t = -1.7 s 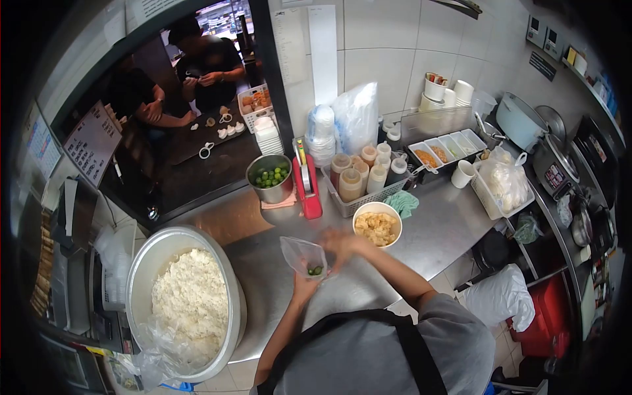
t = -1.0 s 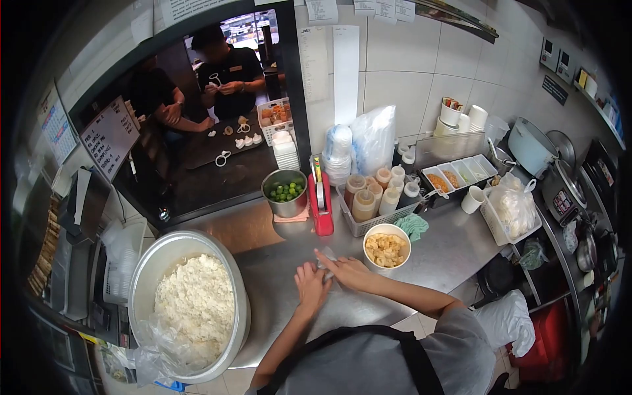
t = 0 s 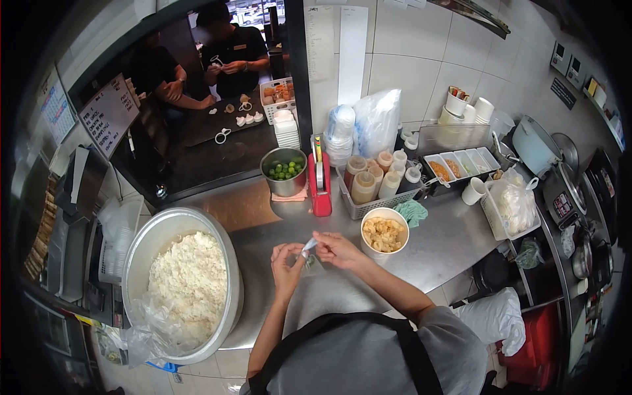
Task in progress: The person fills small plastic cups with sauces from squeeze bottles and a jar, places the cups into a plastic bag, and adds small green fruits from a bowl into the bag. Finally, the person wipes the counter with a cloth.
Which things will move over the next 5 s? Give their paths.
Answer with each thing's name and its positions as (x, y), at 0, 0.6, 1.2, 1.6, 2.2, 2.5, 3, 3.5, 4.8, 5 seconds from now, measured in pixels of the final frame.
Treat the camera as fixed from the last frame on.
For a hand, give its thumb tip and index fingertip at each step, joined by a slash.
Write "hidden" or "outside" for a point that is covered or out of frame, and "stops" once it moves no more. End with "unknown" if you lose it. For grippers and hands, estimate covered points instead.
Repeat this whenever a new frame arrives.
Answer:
small clear plastic bag with green fruit: (310, 255) (306, 247) (309, 243) (307, 253) (307, 279) (311, 297) (340, 273) (361, 241) (366, 240) (366, 240)
green cloth: (412, 212) (412, 212) (412, 212) (412, 212) (412, 212) (412, 212) (412, 212) (434, 217) (457, 211) (457, 211)
left hand: (303, 255)/(301, 251) (300, 251)/(303, 251) (302, 252)/(303, 250) (297, 253)/(296, 249) (302, 272)/(301, 265) (310, 283)/(315, 278) (332, 264)/(339, 266) (365, 237)/(360, 236) (341, 260)/(327, 260) (340, 264)/(327, 263)
right hand: (316, 234)/(317, 246) (303, 255)/(309, 245) (308, 254)/(315, 242) (306, 256)/(312, 245) (307, 269)/(304, 264) (311, 290)/(310, 283) (389, 222)/(388, 214) (440, 231)/(435, 220) (418, 141)/(409, 142) (418, 138)/(409, 138)

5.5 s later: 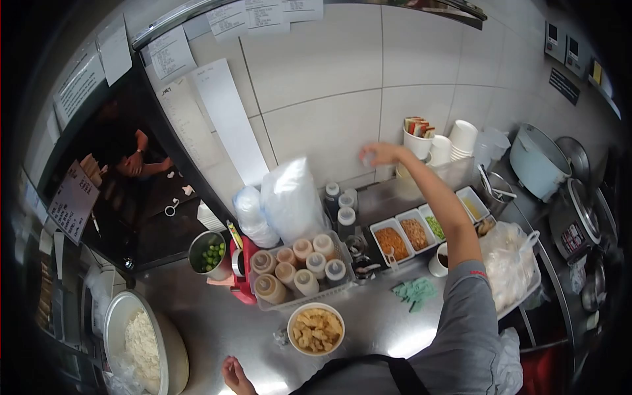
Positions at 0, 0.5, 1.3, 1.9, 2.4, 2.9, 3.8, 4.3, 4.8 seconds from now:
squeeze bottle of red sauce: (263, 264) (263, 264) (263, 264) (263, 264) (261, 257) (193, 319) (222, 321) (213, 325) (225, 340)
small clear lidded sauce cup: hidden (255, 360) (238, 369) (233, 365) (216, 354) (182, 349) (194, 351) (217, 344) (208, 354)
left hand: (235, 362)/(231, 356) (274, 359)/(251, 330) (242, 365)/(241, 357) (225, 355)/(235, 351) (225, 350)/(222, 339) (200, 345)/(181, 336) (212, 349)/(194, 341) (231, 344)/(210, 333) (247, 375)/(233, 362)
right hand: (373, 167)/(361, 161) (273, 357)/(247, 338) (245, 370)/(240, 354) (241, 350)/(236, 332) (254, 269)/(257, 242) (210, 332)/(187, 308) (222, 325)/(207, 320) (227, 341)/(208, 317) (242, 346)/(215, 331)

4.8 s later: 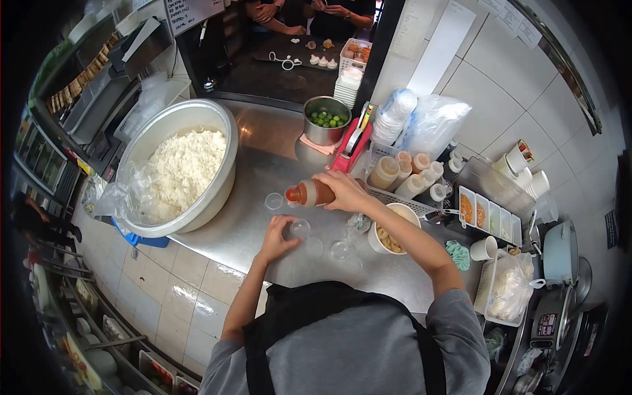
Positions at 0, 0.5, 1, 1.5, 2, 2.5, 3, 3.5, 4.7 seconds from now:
squeeze bottle of red sauce: (316, 193) (327, 196) (329, 196) (318, 192) (317, 181) (317, 184) (312, 184) (301, 191) (317, 193)
small clear lidded sauce cup: (299, 229) (289, 222) (290, 220) (296, 219) stops
wider clear lidded sauce cup: (340, 250) (340, 250) (340, 250) (340, 250) (343, 246) (295, 225) (275, 213) (264, 210) (274, 218)
left hand: (299, 241)/(295, 221) (289, 231)/(286, 215) (292, 230)/(287, 213) (296, 232)/(290, 211) (332, 254)/(347, 245) (298, 236)/(300, 219) (263, 220)/(271, 205) (255, 219)/(262, 200) (261, 222)/(274, 210)
right hand: (327, 207)/(316, 178) (318, 199)/(312, 195) (322, 197)/(316, 195) (326, 211)/(315, 180) (325, 203)/(315, 167) (327, 201)/(314, 170) (317, 194)/(298, 175) (309, 208)/(295, 175) (316, 197)/(300, 186)

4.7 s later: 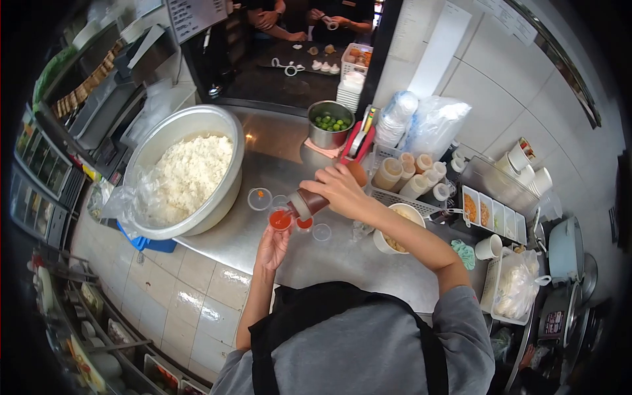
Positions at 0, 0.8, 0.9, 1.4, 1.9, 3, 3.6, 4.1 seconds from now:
squeeze bottle of red sauce: (323, 194) (384, 137) (387, 141) (390, 147) (392, 152) stops
wider clear lidded sauce cup: (280, 219) (297, 231) (300, 232) (314, 237) (310, 228) (365, 269) (402, 271) (410, 274)
left hand: (268, 224)/(280, 211) (278, 230)/(302, 223) (281, 230)/(306, 224) (299, 232)/(320, 231) (295, 228)/(311, 223) (361, 258)/(367, 266) (402, 270)/(400, 270) (408, 271)/(406, 273)
right hand: (321, 198)/(306, 187) (382, 143)/(385, 117) (387, 149)/(388, 122) (364, 139)/(358, 138) (320, 214)/(317, 210) (374, 265)/(368, 262) (454, 266)/(454, 263) (466, 258)/(468, 258)

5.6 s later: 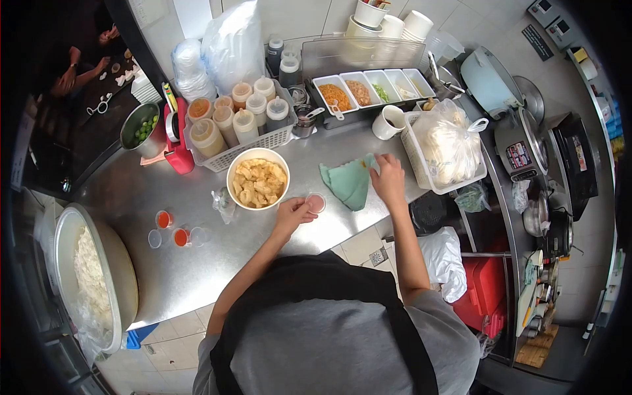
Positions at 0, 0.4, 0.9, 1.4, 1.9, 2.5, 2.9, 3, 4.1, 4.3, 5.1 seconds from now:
small clear lidded sauce cup: (163, 219) (163, 219) (163, 219) (163, 219) (163, 219) (163, 219) (163, 219) (163, 219) (162, 229) (164, 233) (173, 259)
small clear lidded sauce cup: (181, 237) (181, 237) (181, 237) (181, 237) (186, 233) (186, 232) (185, 232) (184, 234) (179, 217) stops
wider clear lidded sauce cup: (314, 203) (316, 220) (271, 245) (196, 268) stops
left hand: (310, 203)/(312, 202) (309, 219)/(313, 217) (265, 246)/(267, 243) (186, 268)/(191, 268) (192, 243)/(177, 227) (188, 235)/(178, 226) (182, 232)/(182, 226) (180, 231)/(180, 227) (144, 236)/(160, 230) (151, 234)/(162, 232) (155, 259)/(167, 258)
right hand: (367, 165)/(371, 157) (315, 218)/(311, 217) (269, 252)/(263, 244) (197, 242)/(204, 224) (179, 213)/(171, 206) (191, 239)/(185, 232) (200, 243)/(183, 233) (200, 243)/(182, 234) (160, 242)/(141, 220) (161, 243)/(151, 218) (169, 260)/(162, 253)

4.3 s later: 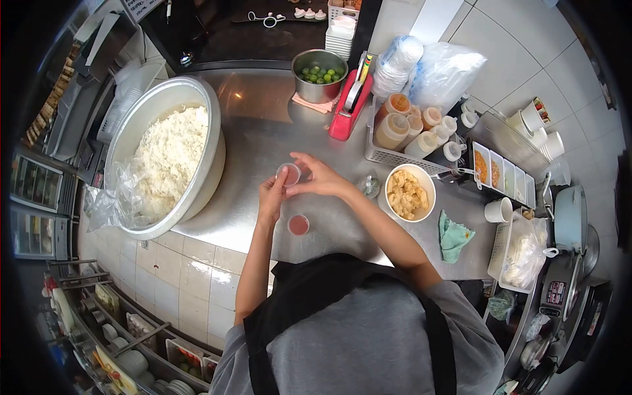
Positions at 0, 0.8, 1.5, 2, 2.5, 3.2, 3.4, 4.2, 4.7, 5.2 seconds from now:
green cloth: (454, 236) (454, 236) (454, 236) (445, 236) (473, 234) (468, 216) stops
small clear lidded sauce cup: (288, 175) (288, 204) (309, 179) (313, 168) stops
empty clear plastic cup: hidden hidden hidden hidden hidden hidden hidden hidden (489, 111) (469, 105)
left hand: (285, 168)/(292, 174) (282, 195)/(287, 200) (305, 178)/(310, 176) (402, 215)/(405, 209) (460, 234)/(465, 224) (382, 201)/(376, 191) (384, 199)/(377, 190) (381, 200)/(374, 192) (380, 199)/(372, 189) (376, 201)/(371, 194)
right hand: (292, 184)/(293, 154) (295, 206)/(290, 194) (325, 184)/(326, 163) (448, 246)/(451, 240) (494, 224)/(493, 222) (479, 122)/(465, 120) (476, 125)/(463, 122) (474, 124)/(467, 120) (484, 112)/(479, 105) (469, 109)/(464, 99)

